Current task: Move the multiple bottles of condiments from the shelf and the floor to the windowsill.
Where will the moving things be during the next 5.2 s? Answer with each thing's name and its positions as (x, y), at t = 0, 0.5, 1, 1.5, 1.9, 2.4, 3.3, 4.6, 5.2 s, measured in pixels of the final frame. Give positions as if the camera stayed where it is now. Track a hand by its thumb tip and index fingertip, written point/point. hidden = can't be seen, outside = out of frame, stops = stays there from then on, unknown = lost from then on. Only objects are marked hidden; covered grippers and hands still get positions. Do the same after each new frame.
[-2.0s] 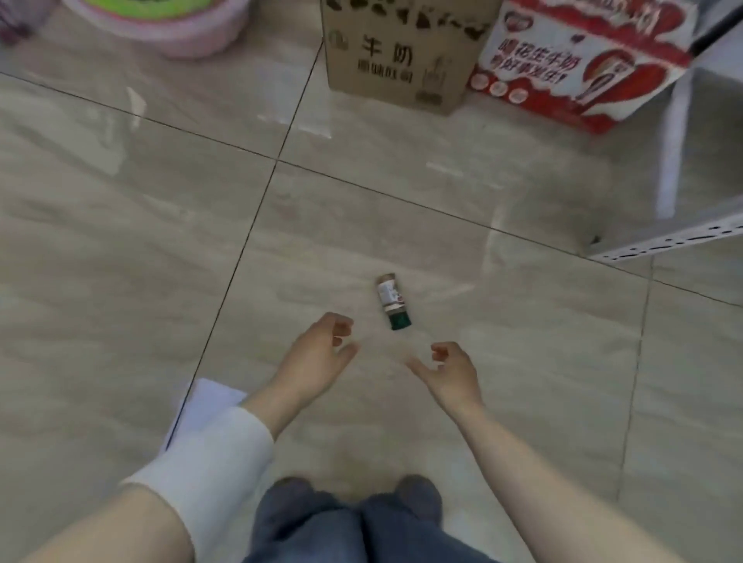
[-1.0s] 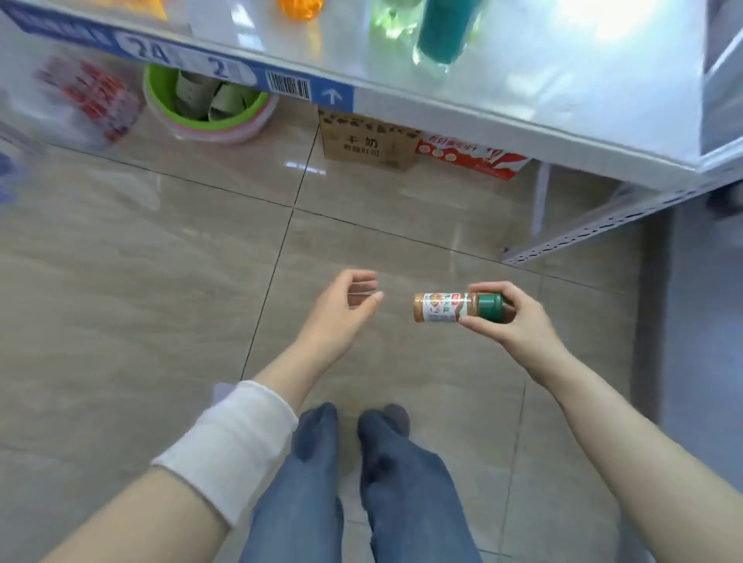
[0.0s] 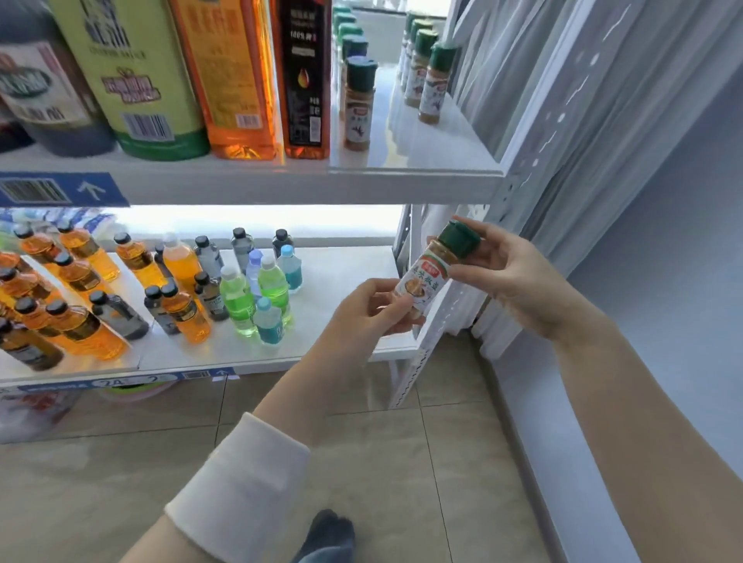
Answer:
green-capped spice jar: (437, 266) (467, 104) (457, 99) stops
green-capped spice jar: (359, 104) (359, 104) (359, 104) (358, 104) (406, 105) (414, 105) stops
green-capped spice jar: (353, 56) (353, 56) (353, 56) (353, 56) (353, 56) (353, 56) (377, 67) (412, 55) (412, 55)
spice jar with bright green cap: (349, 32) (349, 32) (349, 32) (349, 32) (349, 32) (349, 32) (349, 32) (364, 46) (399, 38)
left hand: (411, 294)/(410, 287) (446, 147)/(434, 128) (390, 134)/(353, 103) (377, 129)/(339, 95) (415, 131)/(394, 104) (429, 131)/(400, 101) (381, 71)/(361, 68) (368, 42)/(349, 45) (369, 27)/(374, 51)
right hand: (443, 275)/(445, 225) (478, 86)/(477, 61) (451, 95)/(451, 48) (443, 106)/(466, 62) (441, 129)/(452, 101) (440, 128)/(452, 102) (492, 28)/(470, 41) outside outside

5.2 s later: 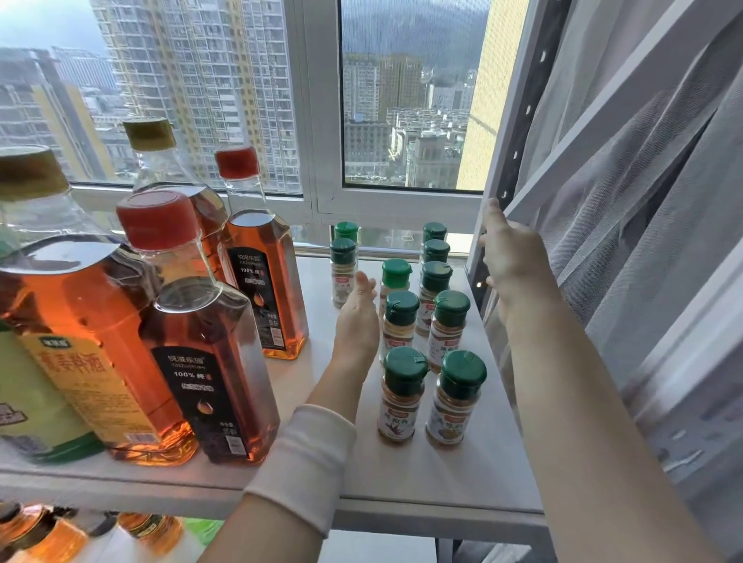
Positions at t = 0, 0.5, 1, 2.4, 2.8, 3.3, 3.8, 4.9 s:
green-capped spice jar: (342, 270) (345, 261) (394, 251) (400, 252) stops
green-capped spice jar: (346, 234) (346, 234) (346, 234) (400, 233) stops
left hand: (357, 270)/(375, 278) (323, 250)/(338, 259) (356, 243)/(382, 258) (358, 225)/(390, 248) (349, 227)/(373, 246) (332, 325)/(348, 300) (413, 427)/(402, 385) (409, 296)/(402, 278)
right hand: (487, 194)/(476, 235) (492, 188)/(477, 231) (490, 192)/(476, 233) (496, 184)/(474, 228) (497, 205)/(478, 230) (512, 363)/(477, 335) (437, 422)/(456, 384) (435, 306)/(445, 281)

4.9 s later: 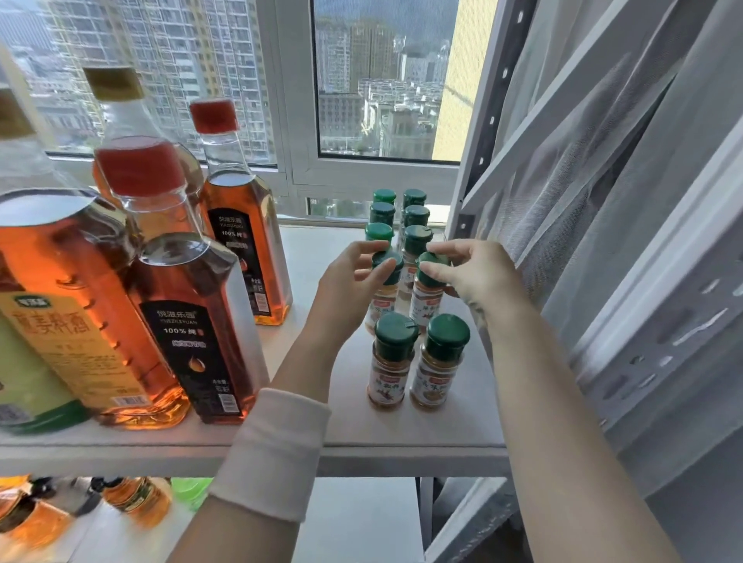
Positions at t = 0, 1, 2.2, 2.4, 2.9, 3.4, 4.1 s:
spice jar with bright green cap: (378, 237) (378, 237) (389, 249) stops
red-capped oil bottle with black label: (193, 311) (193, 311) (193, 311) (193, 311) (193, 311) (197, 313) (277, 305)
left hand: (394, 256)/(386, 241) (397, 267)/(388, 249) (396, 227)/(385, 220) (372, 191)/(367, 194) (86, 381)/(114, 326) (160, 407)/(178, 356) (227, 406)/(257, 354)
right hand: (418, 266)/(427, 243) (415, 279)/(422, 258) (412, 236)/(416, 224) (416, 196)/(429, 179) (312, 331)/(303, 300) (240, 399)/(236, 341) (333, 408)/(310, 345)

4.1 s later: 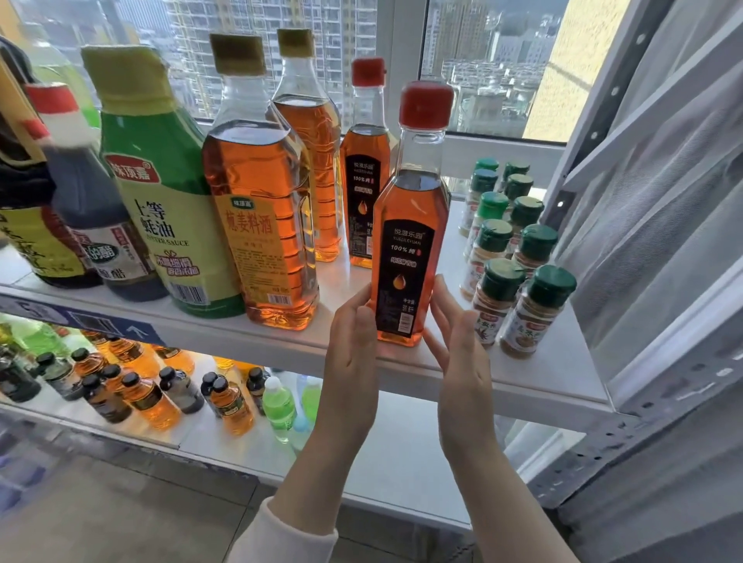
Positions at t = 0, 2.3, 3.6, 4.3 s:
red-capped oil bottle with black label: (410, 232) (411, 235) (428, 235) (428, 235)
red-capped oil bottle with black label: (366, 174) (408, 164) (402, 169) (402, 169)
gold-capped cooking wine bottle with yellow label: (260, 203) (260, 203) (260, 203) (282, 199)
left hand: (369, 303)/(381, 276) (369, 220)/(386, 238) (161, 272)/(207, 228) (207, 283)/(267, 252)
right hand: (465, 307)/(430, 271) (448, 286)/(440, 245) (367, 311)/(347, 264) (292, 284)/(318, 248)

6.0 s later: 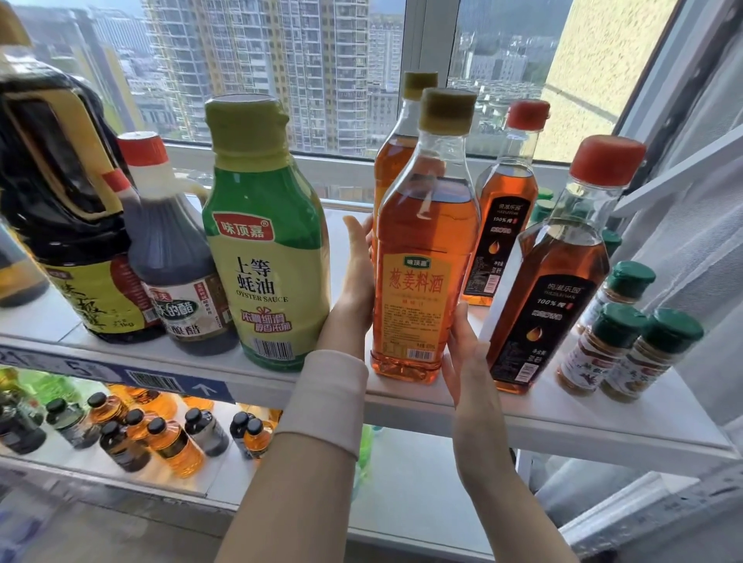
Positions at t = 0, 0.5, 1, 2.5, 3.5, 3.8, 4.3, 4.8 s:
gold-capped cooking wine bottle with yellow label: (401, 168) (404, 162) (407, 155) (362, 170) (362, 170) (362, 170) (362, 170) hidden
green oyster sauce bottle: (265, 241) (265, 241) (265, 241) (306, 241) (327, 241) stops

